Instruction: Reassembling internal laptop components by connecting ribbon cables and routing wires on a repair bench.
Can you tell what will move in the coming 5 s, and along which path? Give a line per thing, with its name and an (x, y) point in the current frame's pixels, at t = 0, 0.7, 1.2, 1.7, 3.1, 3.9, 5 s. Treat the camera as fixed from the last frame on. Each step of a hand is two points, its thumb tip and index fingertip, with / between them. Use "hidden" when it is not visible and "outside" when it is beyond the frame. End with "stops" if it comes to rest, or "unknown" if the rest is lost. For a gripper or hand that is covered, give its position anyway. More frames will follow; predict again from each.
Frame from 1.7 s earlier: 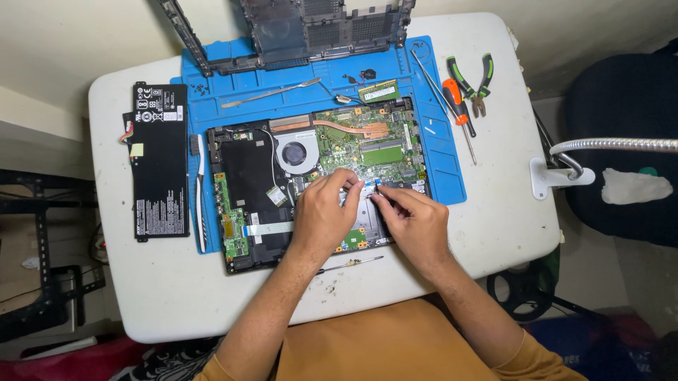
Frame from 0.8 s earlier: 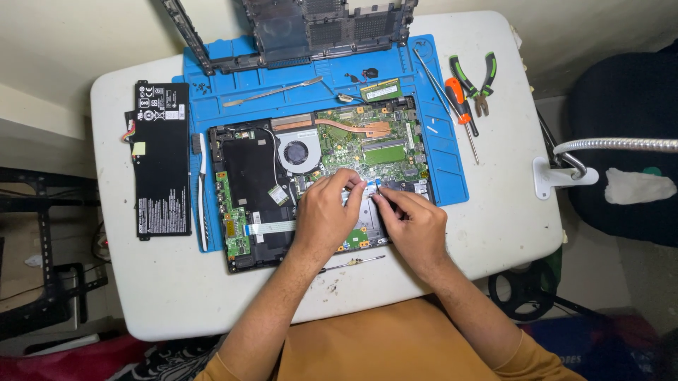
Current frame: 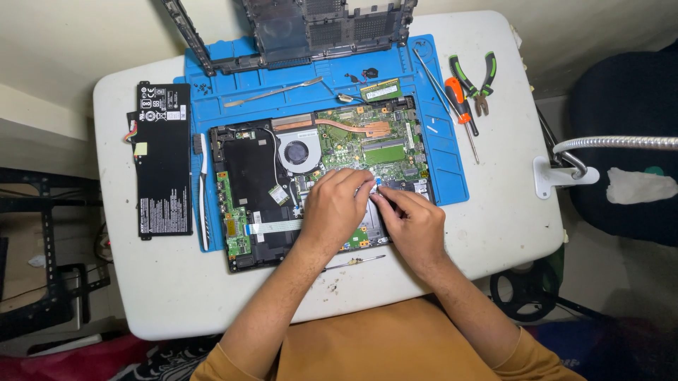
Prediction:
narrow white ribbon cable with blue tip: (375, 190) (380, 196) (380, 213) (377, 211) (385, 210) stops
left hand: (371, 183)/(373, 179) (371, 197)/(375, 188) (373, 194)/(374, 191) (368, 189)/(361, 184) (378, 191)/(371, 187) (363, 201)/(378, 193) (364, 201)/(376, 189)
right hand: (376, 196)/(379, 190) (381, 201)/(394, 197) (382, 196)/(397, 186) (380, 181)/(387, 165) (384, 200)/(397, 185) stops

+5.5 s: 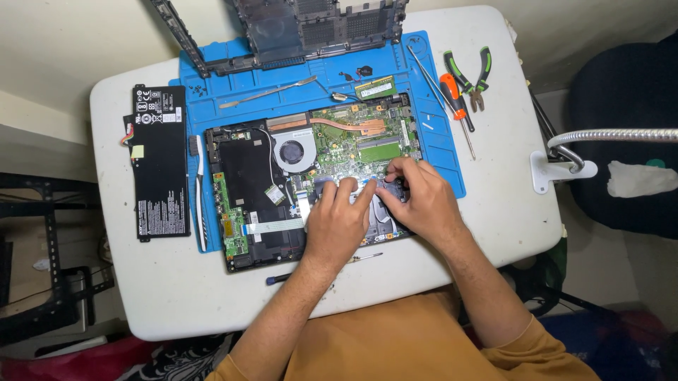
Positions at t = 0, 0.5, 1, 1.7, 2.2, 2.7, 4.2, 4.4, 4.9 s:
left hand: (364, 197)/(371, 186) (365, 196)/(373, 186) (364, 194)/(370, 187) (375, 182)/(371, 173) (370, 182)/(371, 180) (367, 184)/(372, 180) (369, 177)/(375, 172) (368, 177)/(374, 173) (358, 180)/(361, 176)
right hand: (381, 191)/(389, 174) (380, 187)/(390, 180) (379, 187)/(391, 181) (380, 186)/(393, 179) (380, 187)/(392, 179) (380, 188)/(392, 181) (378, 193)/(393, 181) (374, 195)/(389, 183) (375, 215)/(383, 209)

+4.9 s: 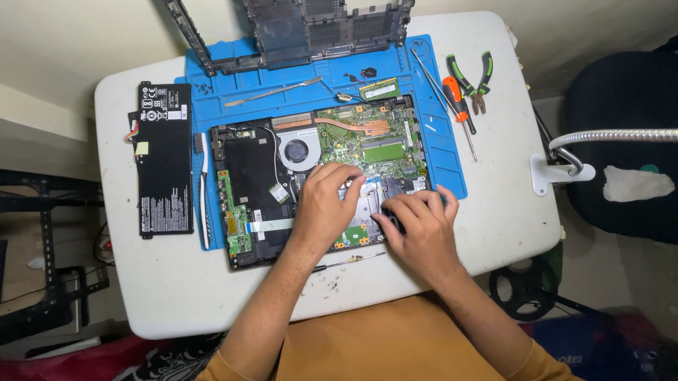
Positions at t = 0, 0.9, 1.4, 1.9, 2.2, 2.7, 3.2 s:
left hand: (361, 178)/(365, 175) (379, 182)/(377, 173) (366, 191)/(367, 188) (367, 186)/(372, 181) (374, 181)/(379, 171) (375, 181)/(373, 171) (364, 165)/(357, 168)
right hand: (378, 213)/(385, 207) (394, 170)/(397, 162) (380, 178)/(382, 164) (386, 168)/(388, 162) (379, 198)/(387, 183) (386, 197)/(394, 182) (385, 190)/(400, 173)

